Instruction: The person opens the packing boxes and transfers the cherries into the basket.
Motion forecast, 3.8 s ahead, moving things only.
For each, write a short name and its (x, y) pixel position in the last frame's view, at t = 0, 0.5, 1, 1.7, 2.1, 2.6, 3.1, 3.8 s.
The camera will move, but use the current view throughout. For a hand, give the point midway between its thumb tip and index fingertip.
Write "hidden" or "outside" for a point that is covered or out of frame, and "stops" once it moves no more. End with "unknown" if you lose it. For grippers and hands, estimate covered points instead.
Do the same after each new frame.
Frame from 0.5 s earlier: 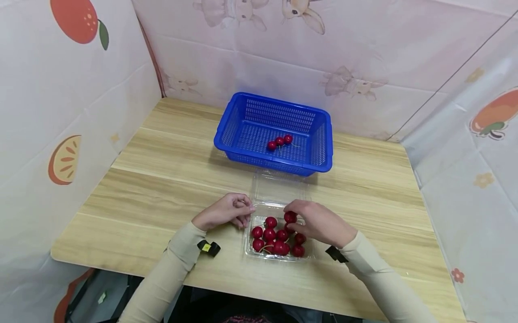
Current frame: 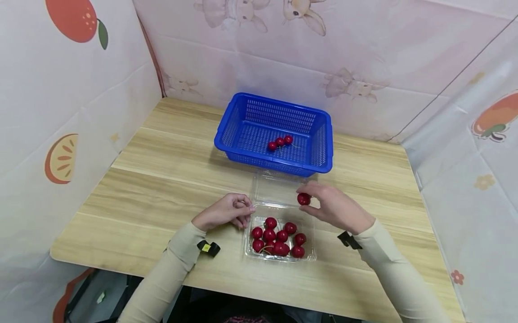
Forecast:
red cherry: (303, 199) (316, 170) (317, 150) (305, 131) (296, 129) (288, 139) (283, 148) (288, 149)
right hand: (294, 202) (306, 175) (307, 154) (296, 134) (288, 133) (282, 145) (279, 151) (286, 140)

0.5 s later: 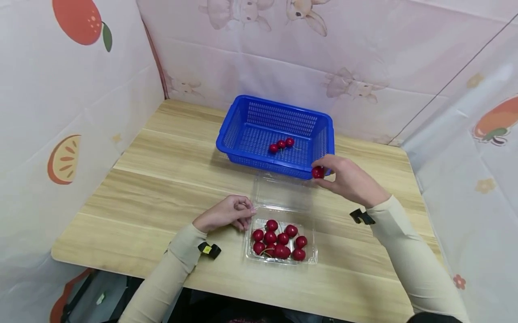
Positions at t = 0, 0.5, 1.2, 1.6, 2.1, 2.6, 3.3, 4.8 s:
red cherry: (318, 172) (319, 152) (307, 133) (298, 131) (290, 142) (285, 150) (289, 151) (289, 151)
right hand: (308, 177) (309, 156) (298, 137) (289, 135) (284, 147) (281, 153) (288, 142) (291, 234)

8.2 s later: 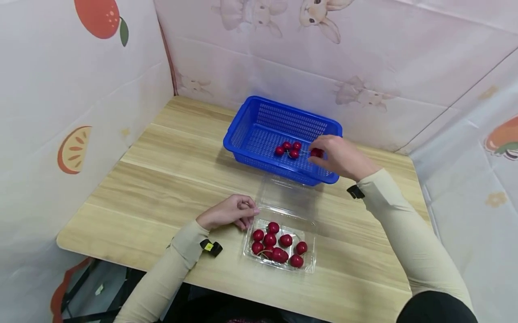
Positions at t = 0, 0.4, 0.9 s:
red cherry: (316, 153) (307, 138) (288, 145)
right hand: (304, 158) (294, 144) (282, 152)

